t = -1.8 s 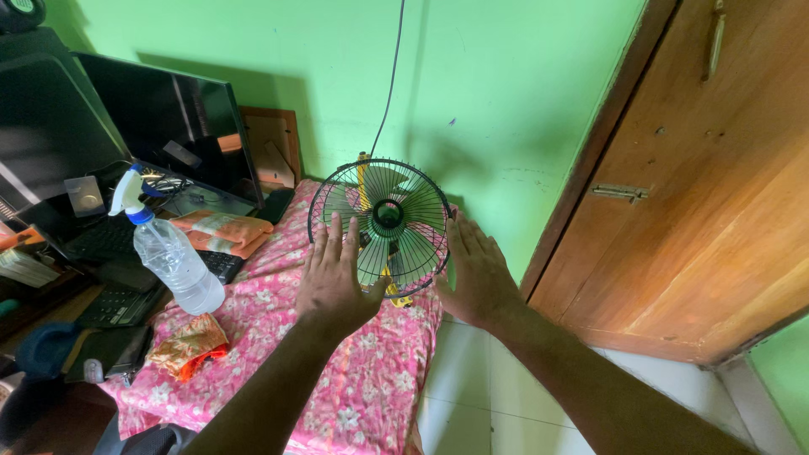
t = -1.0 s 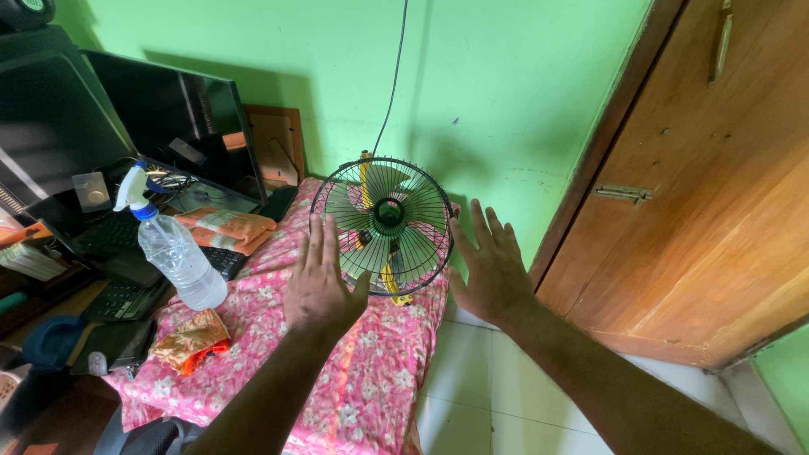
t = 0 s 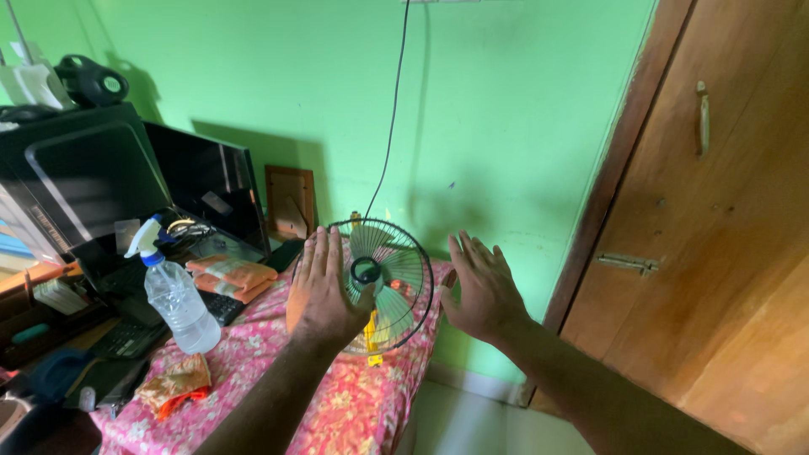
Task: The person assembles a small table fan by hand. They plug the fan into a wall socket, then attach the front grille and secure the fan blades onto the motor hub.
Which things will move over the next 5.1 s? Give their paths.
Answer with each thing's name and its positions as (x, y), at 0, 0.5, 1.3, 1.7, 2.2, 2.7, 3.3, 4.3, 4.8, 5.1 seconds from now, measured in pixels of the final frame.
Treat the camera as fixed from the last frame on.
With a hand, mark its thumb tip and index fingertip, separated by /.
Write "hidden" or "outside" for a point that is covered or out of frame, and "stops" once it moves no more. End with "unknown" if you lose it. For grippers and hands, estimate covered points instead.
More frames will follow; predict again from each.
left hand: (372, 283)/(329, 226) (408, 260)/(361, 205) (439, 208)/(400, 154) (448, 172)/(409, 122) (458, 97)/(429, 50) (457, 27)/outside outside outside outside outside
right hand: (446, 288)/(456, 237) (474, 253)/(482, 196) (492, 197)/(501, 142) (483, 169)/(490, 119) (489, 96)/(494, 56) (472, 23)/outside outside outside outside outside

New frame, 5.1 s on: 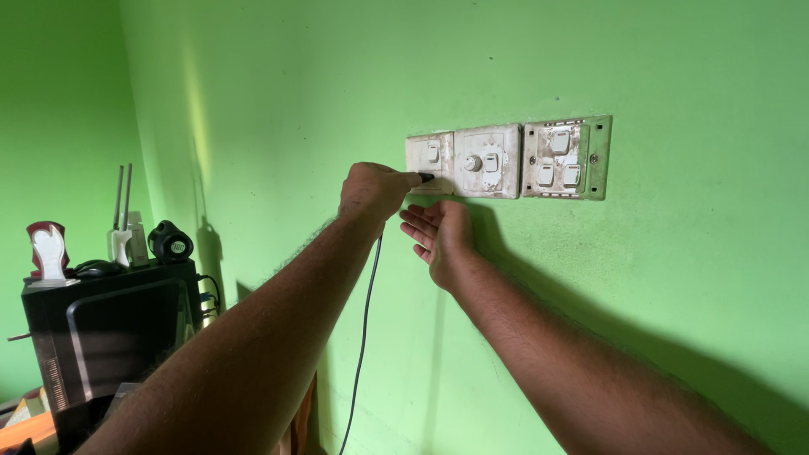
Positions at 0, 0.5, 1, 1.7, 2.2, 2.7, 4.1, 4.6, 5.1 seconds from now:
black two-pin plug with cord: (425, 177) (408, 198) (342, 280) outside outside outside hidden hidden hidden
left hand: (415, 181)/(402, 187) (413, 194)/(402, 198) (393, 235)/(382, 235) (303, 408)/(305, 401) outside outside outside outside outside
right hand: (432, 208)/(411, 210) (439, 219)/(424, 221) (431, 249)/(415, 250) (311, 389)/(319, 397) outside outside outside outside outside

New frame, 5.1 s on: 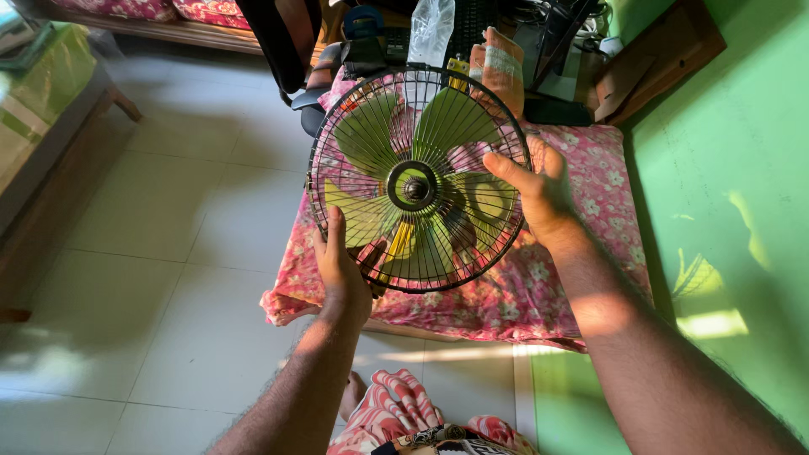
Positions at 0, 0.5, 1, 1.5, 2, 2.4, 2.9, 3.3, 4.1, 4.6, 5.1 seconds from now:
small table fan with green blades: (415, 185) (426, 197) (431, 191) (419, 191) (420, 175) (420, 175) (420, 175) (420, 175) (403, 168) (411, 162) (404, 151)
black two-pin plug with cord: hidden hidden hidden hidden (535, 255) (564, 295) (557, 306) (553, 269) stops
left hand: (331, 211)/(339, 213) (341, 224)/(349, 218) (326, 209)/(351, 207) (327, 207)/(348, 206) (315, 236)/(358, 237) (321, 256)/(354, 253) (332, 269)/(366, 266) (329, 249)/(353, 252) (292, 129)/(282, 127) (316, 104)/(308, 95) (355, 72)/(318, 59)
right hand: (492, 156)/(492, 146) (503, 162)/(498, 168) (529, 198)/(491, 190) (498, 213)/(479, 201) (555, 249)/(552, 237) (571, 277)/(568, 272) (562, 284)/(562, 284) (565, 238)/(560, 237) (494, 136)/(510, 127) (502, 127)/(507, 128) (498, 75)/(491, 81)

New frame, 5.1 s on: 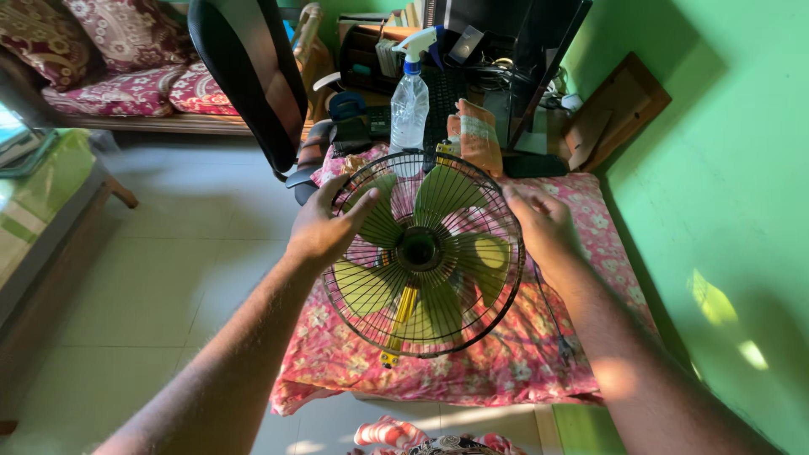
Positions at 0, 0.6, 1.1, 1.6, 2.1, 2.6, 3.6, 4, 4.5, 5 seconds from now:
small table fan with green blades: (421, 250) (424, 240) (439, 245) (445, 246) (443, 248) (452, 249) (461, 252) (458, 247) (445, 259) (417, 245)
left hand: (378, 196)/(342, 177) (380, 145)/(380, 148) (406, 134)/(404, 149) (415, 135)/(411, 152) (413, 136)/(413, 152) (418, 139)/(417, 155) (390, 199)/(402, 217) (405, 174)/(411, 196) (399, 179)/(410, 201) (468, 332)/(477, 229)
right hand: (509, 191)/(502, 192) (459, 136)/(464, 134) (432, 132)/(428, 142) (432, 127)/(424, 140) (430, 129)/(424, 140) (430, 134)/(432, 147) (562, 257)/(548, 251) (561, 294)/(551, 289) (542, 318)/(528, 308) (505, 306)/(498, 291)

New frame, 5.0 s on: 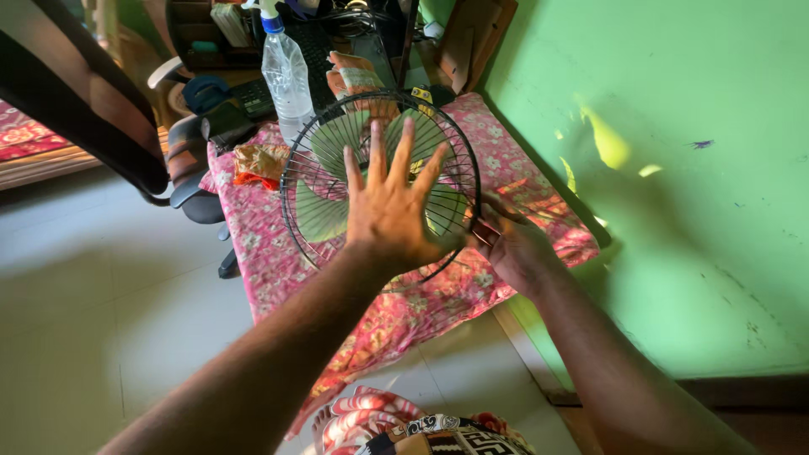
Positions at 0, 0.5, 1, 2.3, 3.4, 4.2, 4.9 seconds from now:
small table fan with green blades: (380, 187) (395, 197) (405, 197) stops
left hand: (467, 243)/(437, 140) (466, 248)/(446, 147) (473, 246)/(452, 149) stops
right hand: (487, 208)/(475, 198) (488, 206)/(480, 203) (492, 211)/(482, 203) (492, 219)/(488, 211) (505, 211)/(492, 218) (505, 224)/(490, 227) (497, 229)/(487, 226)

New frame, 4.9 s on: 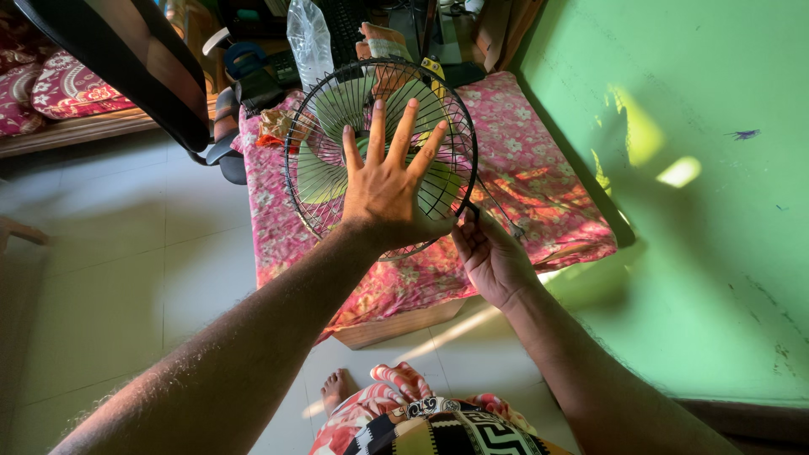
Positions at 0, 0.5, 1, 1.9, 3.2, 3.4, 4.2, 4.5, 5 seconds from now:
small table fan with green blades: (380, 157) (375, 145) (375, 145) (353, 156) (344, 144) (343, 143) (353, 149) (345, 142) (340, 141)
left hand: (454, 225)/(442, 121) (457, 226)/(429, 123) (333, 218)/(297, 198) (347, 238)/(360, 237) (356, 232)/(357, 230) stops
right hand: (484, 216)/(475, 212) (493, 224)/(480, 224) (449, 261)/(446, 258) (393, 258)/(387, 255) (393, 248)/(385, 249) (387, 248)/(376, 246) (386, 246)/(372, 237) stops

